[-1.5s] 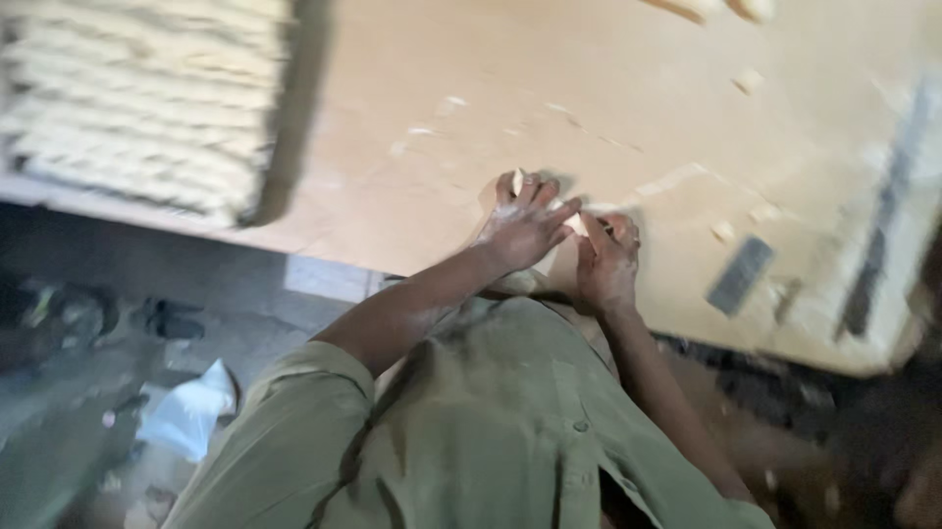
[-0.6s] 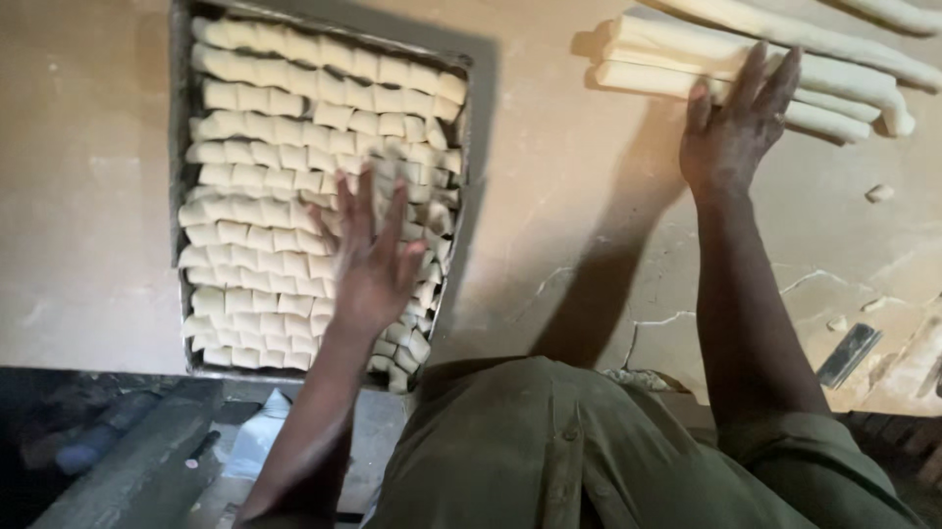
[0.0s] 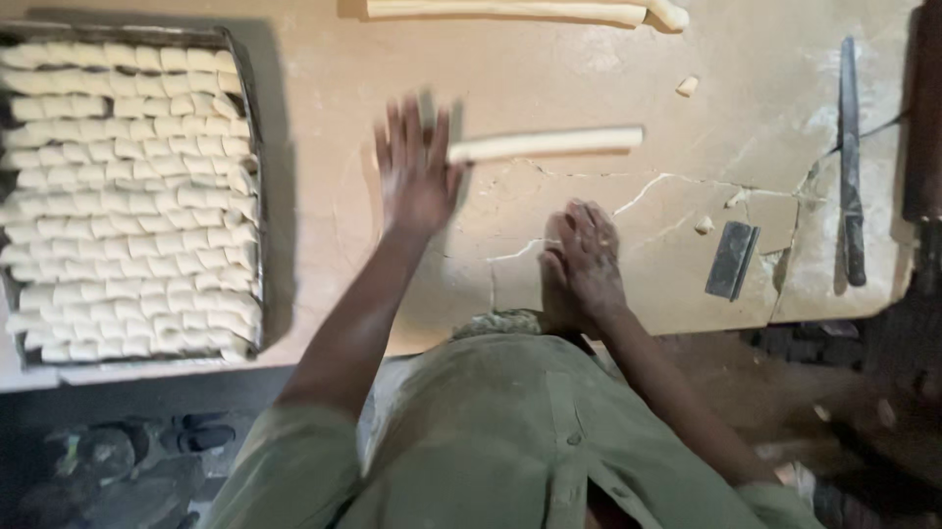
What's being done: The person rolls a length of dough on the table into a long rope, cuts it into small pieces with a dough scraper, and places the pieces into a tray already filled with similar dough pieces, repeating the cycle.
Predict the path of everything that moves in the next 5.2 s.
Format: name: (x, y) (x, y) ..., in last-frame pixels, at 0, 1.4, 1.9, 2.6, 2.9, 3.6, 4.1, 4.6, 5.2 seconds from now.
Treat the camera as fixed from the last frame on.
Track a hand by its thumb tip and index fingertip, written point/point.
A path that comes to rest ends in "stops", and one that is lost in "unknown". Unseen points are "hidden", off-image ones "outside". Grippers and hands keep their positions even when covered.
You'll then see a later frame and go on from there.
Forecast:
metal dough scraper: (732, 260) (732, 260) (732, 260) (732, 260) (732, 260) (732, 260) (718, 234) (449, 293) (388, 259)
dough rope: (530, 144) (513, 241) (518, 275) (524, 226) (523, 284) (540, 239) (518, 266) (495, 261) (473, 267)
left hand: (461, 169)/(441, 112) (504, 242)/(502, 193) (446, 325)/(459, 281) (395, 228)/(376, 184) (467, 336)/(442, 296) (473, 245)/(454, 203) (505, 291)/(508, 251) (351, 275)/(347, 254) (390, 273)/(386, 244)
right hand: (547, 259)/(564, 221) (510, 222)/(525, 178) (578, 297)/(588, 263) (582, 215)/(587, 169) (583, 321)/(591, 280) (585, 252)/(603, 201) (693, 246)/(744, 242) (474, 291)/(491, 318) (434, 278)/(438, 230)

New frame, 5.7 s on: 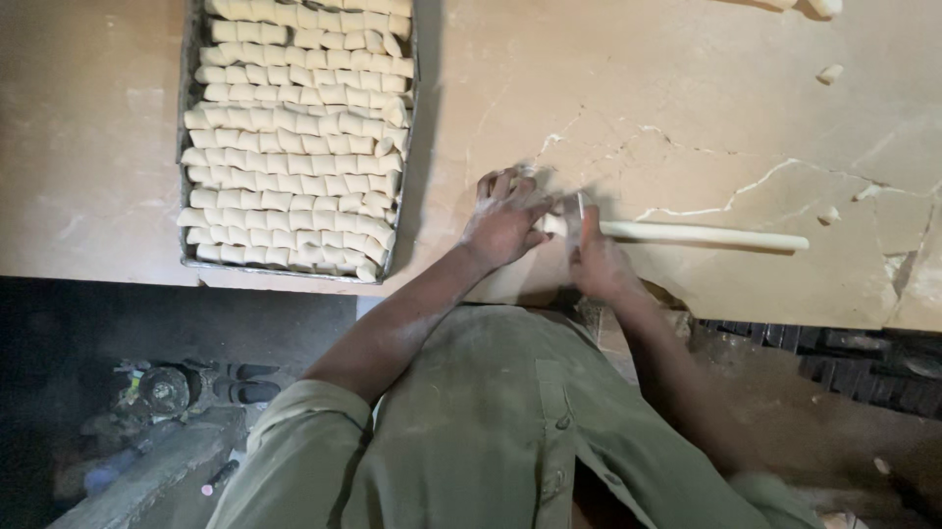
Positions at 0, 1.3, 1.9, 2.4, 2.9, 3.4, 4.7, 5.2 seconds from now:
metal dough scraper: (575, 225) (688, 239) (761, 242) (788, 246) (794, 276) (817, 276) stops
small lump of dough: (830, 73) (830, 73) (830, 73) (830, 73) (830, 73) (812, 81) (827, 126) (822, 129)
small dough scrap: (829, 215) (829, 215) (829, 215) (829, 215) (829, 215) (829, 215) (829, 215) (862, 130)
left hand: (543, 242)/(548, 206) (641, 253)/(644, 227) (681, 253)/(684, 226) (714, 254)/(714, 235) (758, 255)/(762, 239) (806, 123)/(798, 85) (683, 145)/(704, 110) (672, 156)/(682, 118)
right hand: (589, 257)/(606, 211) (685, 263)/(700, 235) (730, 263)/(749, 232) (763, 267)/(789, 235) (798, 284)/(810, 296) (841, 236)/(848, 223) (845, 164)/(867, 129) (832, 152)/(831, 139)

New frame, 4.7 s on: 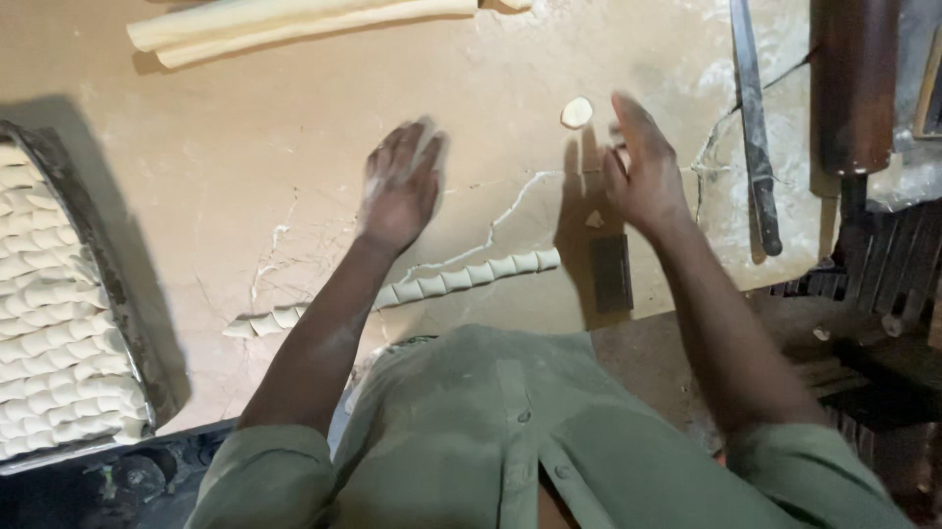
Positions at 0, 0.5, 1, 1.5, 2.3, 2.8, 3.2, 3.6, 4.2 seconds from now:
dough rope: (395, 294) (395, 294) (395, 294) (395, 294) (395, 294) (380, 284) (200, 242) (21, 273) (12, 276)
small lump of dough: (577, 112) (576, 114) (575, 120) (578, 114) (565, 107) (448, 153) stops
small dough scrap: (595, 219) (593, 122) hidden hidden hidden hidden hidden hidden hidden
left hand: (438, 174)/(441, 133) (432, 187)/(425, 146) (434, 189)/(426, 150) (431, 185)/(424, 145) (195, 250)/(186, 232) (330, 313)/(314, 274) (179, 264)/(170, 233) (14, 298)/outside (99, 289)/(58, 248)
right hand: (604, 149)/(615, 105) (596, 133)/(590, 121) (563, 160)/(575, 113) (618, 176)/(619, 168) (548, 125)/(569, 73) (383, 299)/(372, 259) (260, 257)/(245, 229) (91, 300)/(56, 252) (174, 301)/(158, 269)

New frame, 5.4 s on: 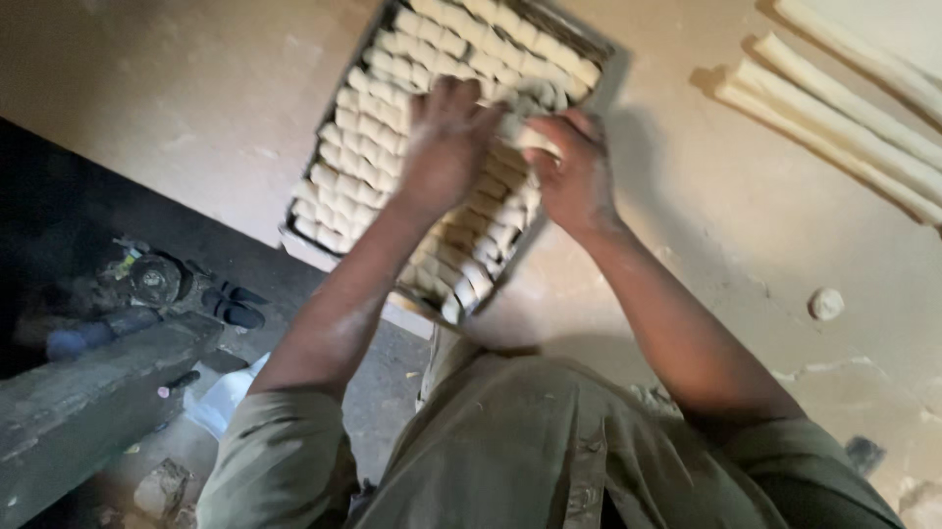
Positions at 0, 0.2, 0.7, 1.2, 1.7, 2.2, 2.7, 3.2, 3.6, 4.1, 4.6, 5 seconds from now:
dough rope with tapered end: (851, 140) (851, 140) (851, 140) (851, 140) (851, 140) (860, 152) (806, 242) (697, 361) (747, 285) (701, 370) (716, 370) (730, 347)
dough rope with blunt ends: (832, 154) (832, 154) (832, 154) (832, 154) (832, 154) (838, 157) (827, 199) (803, 205) stops
small lump of dough: (826, 304) (826, 304) (826, 304) (826, 304) (678, 265) (503, 151) (458, 189) stops
short row of cut dough pieces: (512, 129) (420, 84) hidden hidden hidden hidden hidden hidden hidden hidden hidden hidden
left hand: (478, 150)/(496, 111) (418, 113)/(417, 65) (484, 132)/(481, 94) (784, 371)/(838, 338) (664, 284)/(692, 262) (533, 157)/(540, 131) (802, 146)/(837, 90) (649, 412)/(677, 379) (739, 235)/(757, 189) (649, 365)/(676, 326) (619, 348)/(656, 319) (624, 275)/(629, 232)
right hand: (536, 157)/(537, 130) (442, 143)/(441, 94) (640, 269)/(661, 241) (793, 429)/(862, 423) (767, 370)/(830, 355) (823, 186)/(886, 156) (728, 301)/(773, 268) (694, 408)/(714, 377) (813, 246)/(847, 231) (656, 358)/(691, 330) (709, 372)/(749, 349) (774, 342)/(821, 325)

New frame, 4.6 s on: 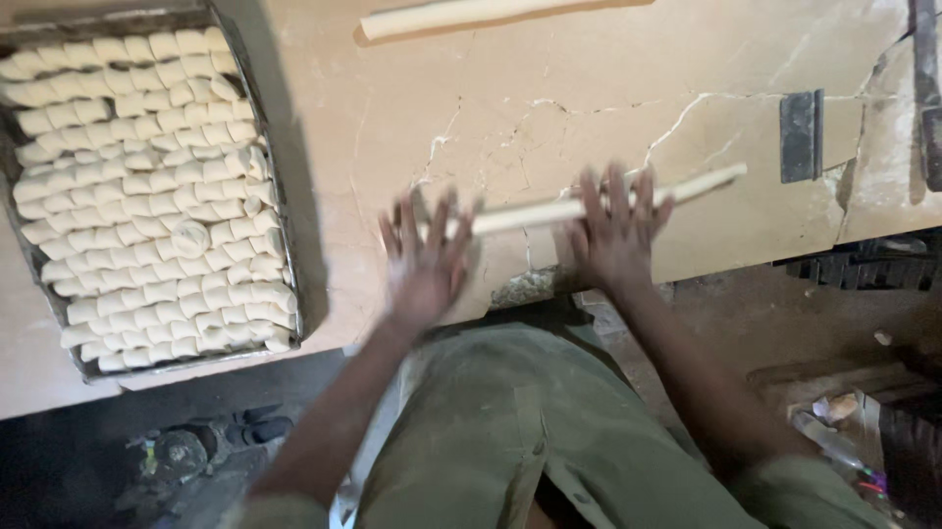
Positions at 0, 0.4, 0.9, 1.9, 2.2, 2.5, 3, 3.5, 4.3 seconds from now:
metal dough scraper: (801, 135) (801, 135) (801, 135) (472, 270) (383, 240) (410, 234) (465, 230) (516, 221) (608, 208)
dough rope with tapered end: (574, 210) (581, 178) (562, 216) (554, 211) (555, 215) (545, 214) (559, 210) (555, 207) (551, 208)
left hand: (467, 257)/(475, 209) (433, 188)/(405, 147) (429, 263)/(401, 224) (371, 252)/(369, 235) (388, 250)/(385, 225) (408, 250)/(406, 219) (449, 241)/(445, 208) (494, 235)/(491, 200) (563, 226)/(562, 192)
right hand: (569, 217)/(585, 170) (611, 145)/(639, 96) (668, 233)/(691, 178) (492, 291)/(488, 246) (422, 261)/(418, 211) (453, 250)/(453, 203) (497, 239)/(501, 184) (542, 230)/(550, 183) (607, 223)/(618, 182)

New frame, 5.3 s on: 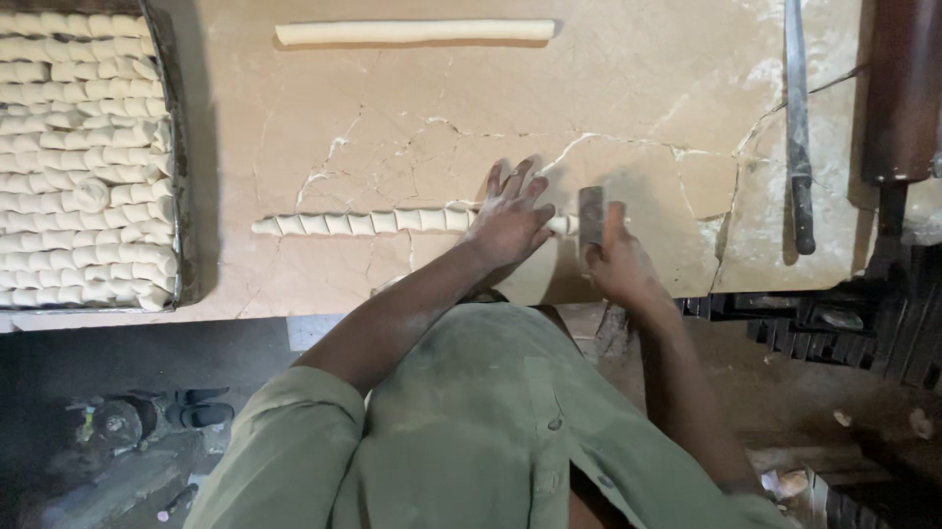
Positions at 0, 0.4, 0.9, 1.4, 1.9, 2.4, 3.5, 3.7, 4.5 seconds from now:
metal dough scraper: (592, 226) (653, 228) (662, 186) stops
dough rope with tapered end: (439, 220) (450, 220) (445, 220) (438, 222) (293, 141) (99, 106) (83, 132) stops
short row of cut dough pieces: hidden hidden hidden (558, 225) (558, 225) (558, 225) (577, 222) (469, 209) (90, 127)
left hand: (547, 239)/(547, 217) (582, 240)/(587, 204) (521, 216)/(518, 183) (350, 250)/(330, 204) (269, 157)/(265, 123) (58, 128)/(32, 88) (558, 256)/(581, 214) (475, 231)/(480, 193) (147, 161)/(133, 115)
right hand: (591, 248)/(609, 218) (640, 248)/(666, 216) (654, 203)/(672, 211) (423, 255)/(418, 214) (320, 166)/(319, 136) (190, 142)/(184, 81) (600, 236)/(596, 216) (502, 224)/(489, 203) (296, 41)/outside

